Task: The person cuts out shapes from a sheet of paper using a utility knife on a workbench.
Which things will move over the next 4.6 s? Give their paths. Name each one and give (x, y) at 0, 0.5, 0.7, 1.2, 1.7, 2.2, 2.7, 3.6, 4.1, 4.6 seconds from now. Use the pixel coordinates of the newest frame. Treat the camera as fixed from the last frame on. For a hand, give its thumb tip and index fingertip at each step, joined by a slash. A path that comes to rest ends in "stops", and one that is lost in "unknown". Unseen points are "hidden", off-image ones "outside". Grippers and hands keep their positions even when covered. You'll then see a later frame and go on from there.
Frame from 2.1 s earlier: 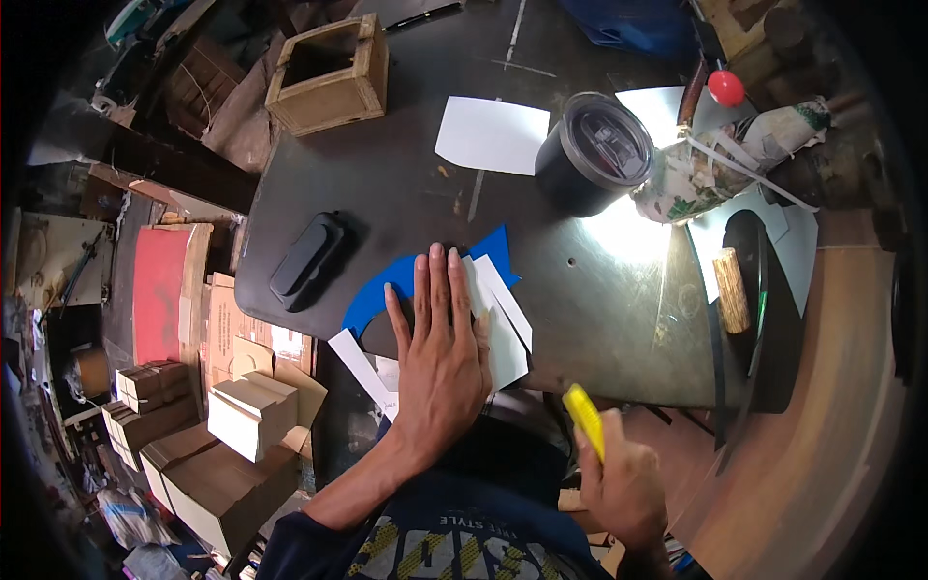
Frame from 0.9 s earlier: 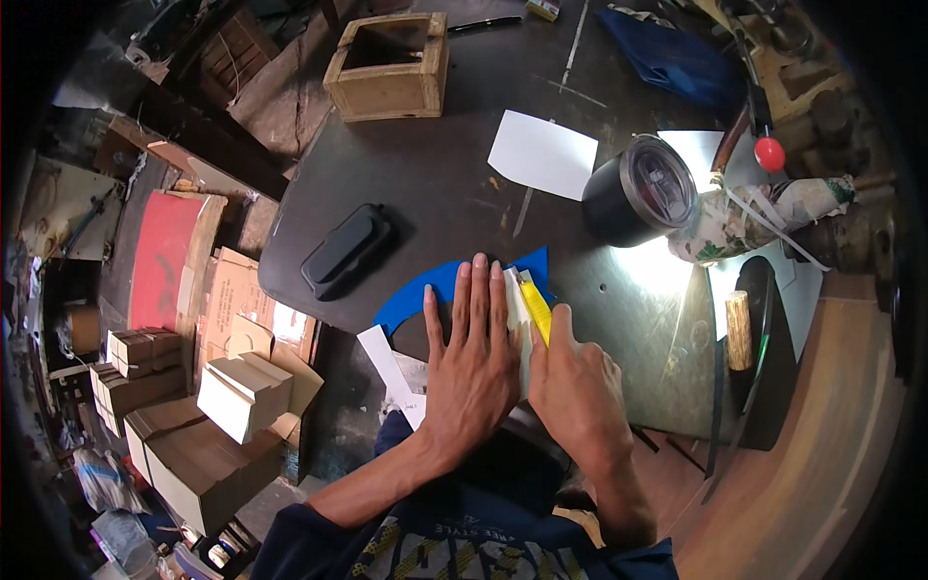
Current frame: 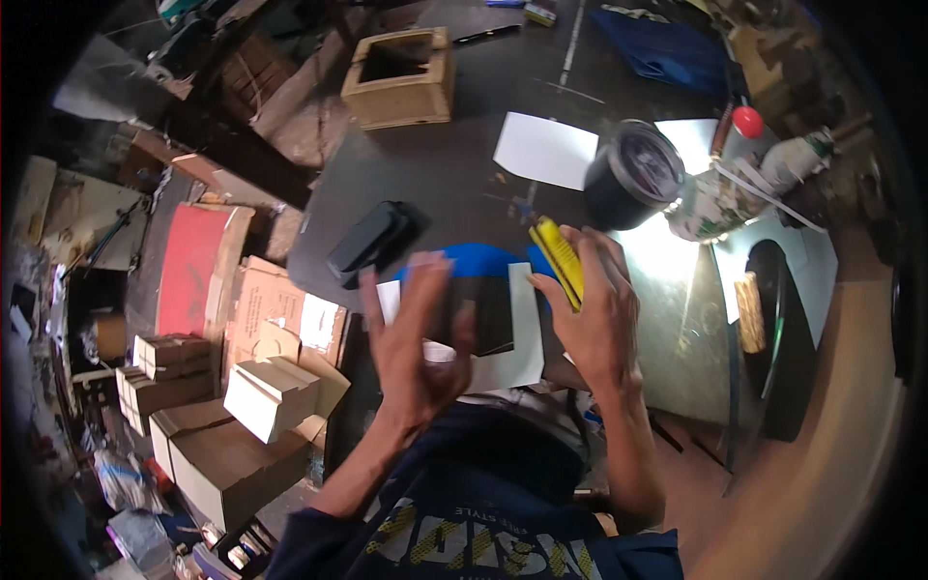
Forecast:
yellow utility knife: (560, 258) (561, 451) (569, 465) (662, 329) (701, 365) (774, 360) (758, 383) stops
white and blue cut-out frame: (467, 319) (449, 299) (479, 262) (515, 306) (488, 278) (491, 289) (491, 289) (500, 294) (510, 306) (517, 325)
black tumbler with clear lid: (632, 175) (632, 175) (632, 175) (632, 175) (632, 175) (632, 175) (632, 175) (632, 175) (632, 175) (615, 236)
small blue scrap: (539, 261) (559, 396) (456, 413) (456, 413) (456, 413) (456, 413) hidden hidden hidden hidden
narrow white paper strip: (567, 370) (561, 396) (559, 405) (559, 405) (559, 405) (559, 405) (559, 405) hidden hidden hidden
left hand: (453, 316)/(436, 262) (389, 323)/(389, 313) (395, 282)/(394, 263) (421, 261)/(429, 272) (421, 331)/(429, 323) (436, 364)/(438, 372) (401, 378)/(400, 366) (453, 357)/(457, 370) (453, 354)/(454, 367) (465, 366)/(456, 367)
right hand: (548, 276)/(572, 249) (530, 454)/(551, 401) (513, 459)/(532, 438) (605, 341)/(614, 340) (706, 350)/(696, 346) (769, 371)/(773, 371) (576, 423)/(584, 413) (538, 397)/(543, 385) (573, 209)/(680, 192) (571, 250)/(627, 203)

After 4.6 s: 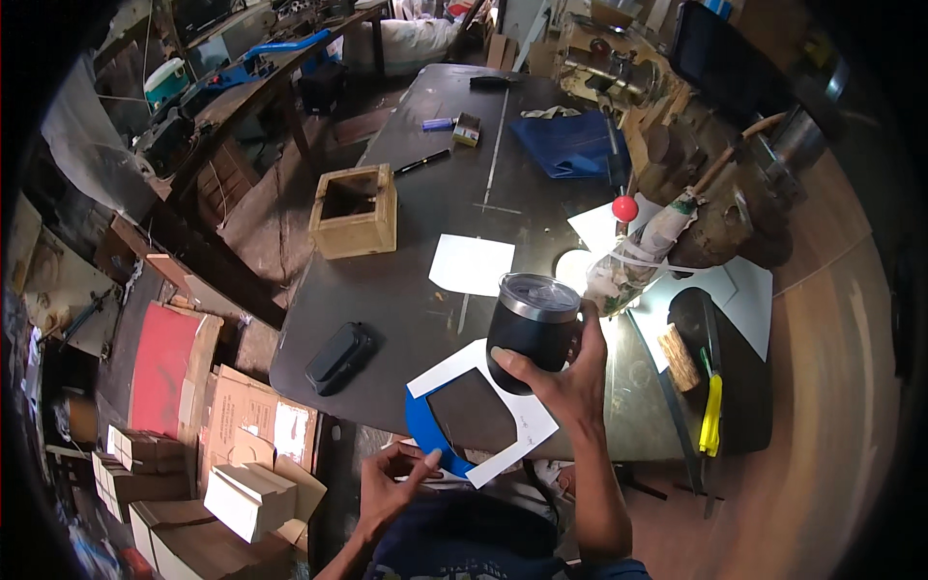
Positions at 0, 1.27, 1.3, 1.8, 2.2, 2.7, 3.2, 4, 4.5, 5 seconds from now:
yellow utility knife: (712, 413) (712, 413) (712, 413) (712, 413) (727, 397) (745, 396) stops
white and blue cut-out frame: (476, 413) (386, 178) (396, 170) (453, 147) (463, 183) stops
black tumbler with clear lid: (531, 332) (523, 192) (527, 193) stops
short wooden block: (677, 358) (677, 358) (677, 358) (677, 358) (677, 358) (673, 355) (746, 354) (759, 370) stops
large white sheet with curved notch: (660, 287) (660, 287) (660, 287) (660, 287) (660, 287) (660, 287) (660, 287) (642, 320) (610, 374) (566, 387)
metal ruler: (674, 409) (674, 409) (674, 409) (674, 409) (674, 409) (674, 409) (674, 409) (667, 405) (696, 373) (684, 332)
thin green craft knife: (706, 362) (706, 362) (706, 362) (706, 362) (711, 368) (735, 371) stops
left hand: (436, 453)/(428, 455) (325, 230)/(321, 214) (339, 215)/(335, 202) (411, 141)/(406, 136) (530, 294)/(540, 290) (538, 241)/(546, 228) (568, 215)/(573, 203) (544, 290)/(561, 272) (539, 426)/(530, 401) (485, 452)/(474, 455)
right hand: (503, 348)/(549, 301) (491, 206)/(563, 178) (490, 207)/(566, 180) (632, 376)/(650, 364) (717, 401)/(724, 408) (651, 369)/(686, 340) (735, 357)/(751, 357) (664, 416)/(678, 431) (709, 403)/(715, 404) (708, 375)/(721, 371)

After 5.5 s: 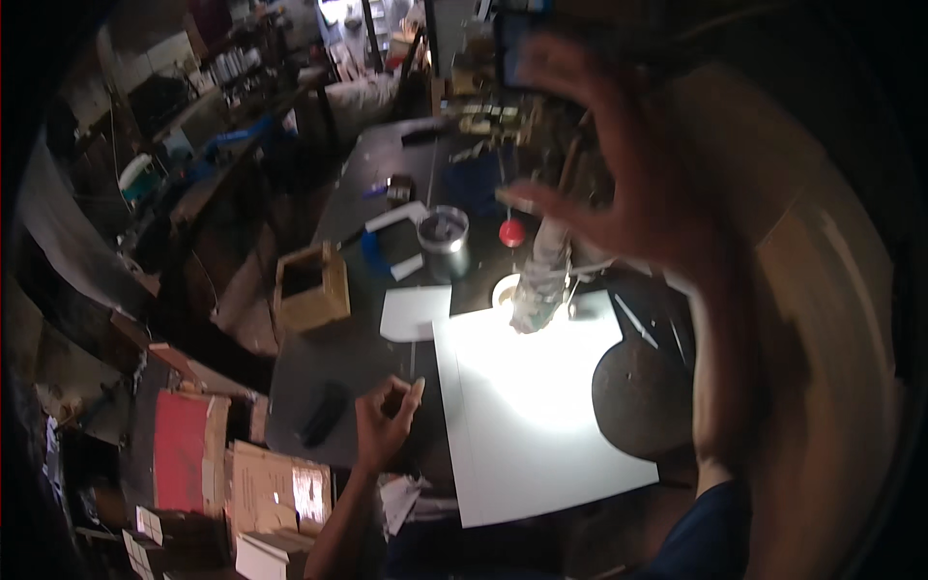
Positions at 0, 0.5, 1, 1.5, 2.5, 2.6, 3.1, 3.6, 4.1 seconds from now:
large white sheet with curved notch: (529, 410) (529, 410) (529, 410) (529, 410) (529, 410) (529, 410) (523, 415) (500, 432) (462, 419)
left hand: (425, 383)/(416, 402) (429, 387)/(420, 400) (432, 388)/(423, 397) (433, 390)/(425, 398) (432, 390)/(426, 398) (430, 390)/(424, 399) (474, 350)/(449, 317) (418, 401)/(411, 385) (360, 438)/(334, 418)
right hand: (533, 183)/(547, 36) (496, 176)/outside (495, 174)/outside (516, 164)/outside (528, 148)/outside (519, 153)/outside (677, 351)/(687, 328) (656, 386)/(661, 379) (538, 401)/(549, 368)

